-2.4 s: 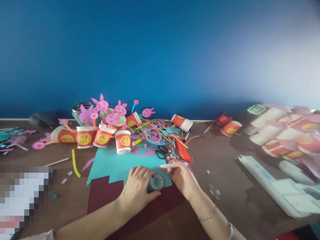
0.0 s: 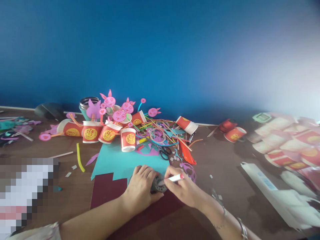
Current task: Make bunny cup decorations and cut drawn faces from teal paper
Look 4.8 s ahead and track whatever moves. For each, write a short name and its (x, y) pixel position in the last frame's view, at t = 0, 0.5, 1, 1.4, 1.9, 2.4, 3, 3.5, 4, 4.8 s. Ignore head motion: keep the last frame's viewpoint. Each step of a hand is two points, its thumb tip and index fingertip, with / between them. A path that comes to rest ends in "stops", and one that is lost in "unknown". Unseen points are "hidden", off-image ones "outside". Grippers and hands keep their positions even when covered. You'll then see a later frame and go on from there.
clear tape roll: (160, 185) (160, 184) (148, 162) stops
white marker with red end: (173, 179) (175, 187) (186, 181) (184, 184) (183, 183) (181, 180) (183, 180) (184, 183) (189, 182) (186, 180)
left hand: (161, 195)/(160, 178) (159, 192)/(160, 177) (151, 167)/(147, 158) stops
right hand: (167, 179)/(169, 184) (167, 181)/(168, 186) (173, 175)/(179, 181) (173, 177)/(179, 185) (172, 177)/(178, 185) (172, 172)/(178, 181) (173, 172)/(179, 181) (176, 177)/(181, 184) (179, 176)/(186, 184) (177, 174)/(182, 182)

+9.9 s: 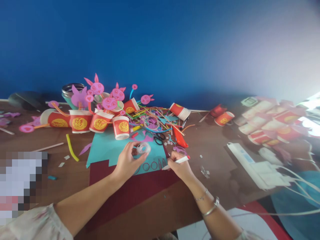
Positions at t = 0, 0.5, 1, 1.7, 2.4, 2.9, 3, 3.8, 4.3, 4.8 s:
white marker with red end: (176, 163) (176, 162) (176, 162) (182, 160) (180, 162) (180, 160) (180, 162) (181, 160) (166, 162) (163, 164)
right hand: (168, 160)/(173, 165) (168, 158)/(173, 164) (167, 158)/(173, 165) (173, 155)/(179, 162) (172, 159)/(179, 163) (173, 157)/(178, 162) (173, 158)/(178, 163) (172, 154)/(178, 161) (155, 158)/(161, 164) (154, 160)/(159, 165)

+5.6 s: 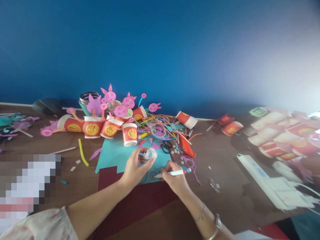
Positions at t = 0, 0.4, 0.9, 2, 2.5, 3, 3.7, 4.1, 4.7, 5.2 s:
clear tape roll: (150, 155) (151, 155) (151, 155) (150, 154) (151, 155) (150, 155) (149, 150) (148, 148) stops
white marker with red end: (170, 174) (170, 173) (171, 174) (177, 171) (178, 171) (179, 170) (180, 170) (163, 166) (156, 170) (154, 172)
left hand: (154, 158)/(149, 151) (154, 158)/(149, 152) (154, 158)/(149, 151) (154, 158)/(149, 151) (154, 158)/(149, 151) (154, 158)/(149, 151) (153, 153)/(147, 148) (150, 151)/(147, 145) stops
right hand: (162, 170)/(167, 176) (161, 168)/(167, 175) (163, 169)/(169, 176) (169, 167)/(173, 173) (172, 169)/(174, 173) (172, 168)/(176, 172) (173, 167)/(177, 171) (153, 164)/(158, 166) (146, 167)/(152, 171) (143, 169)/(149, 173)

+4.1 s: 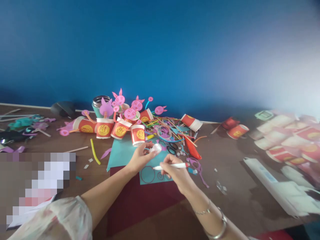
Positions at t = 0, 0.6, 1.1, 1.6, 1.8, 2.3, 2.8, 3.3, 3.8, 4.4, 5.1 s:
white marker with red end: (171, 167) (163, 171) (161, 172) (161, 172) (161, 171) (163, 172) (164, 172) (162, 172) (160, 171) (166, 169) (166, 168)
right hand: (161, 164)/(166, 167) (154, 167)/(160, 171) (151, 169)/(157, 173) (151, 168)/(157, 173) (151, 168)/(157, 172) (154, 167)/(160, 172) (156, 168)/(161, 173) (153, 170)/(158, 174) (151, 168)/(157, 172) (158, 165)/(163, 170) (157, 164)/(163, 169)

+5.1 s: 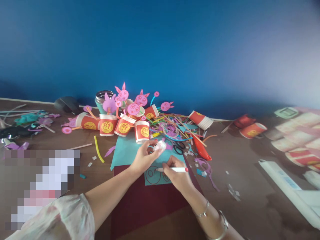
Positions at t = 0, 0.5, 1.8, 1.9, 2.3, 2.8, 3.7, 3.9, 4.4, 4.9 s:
white marker with red end: (173, 169) (175, 169) (169, 173) stops
right hand: (163, 164)/(170, 170) (167, 165)/(171, 170) (159, 169)/(165, 172) stops

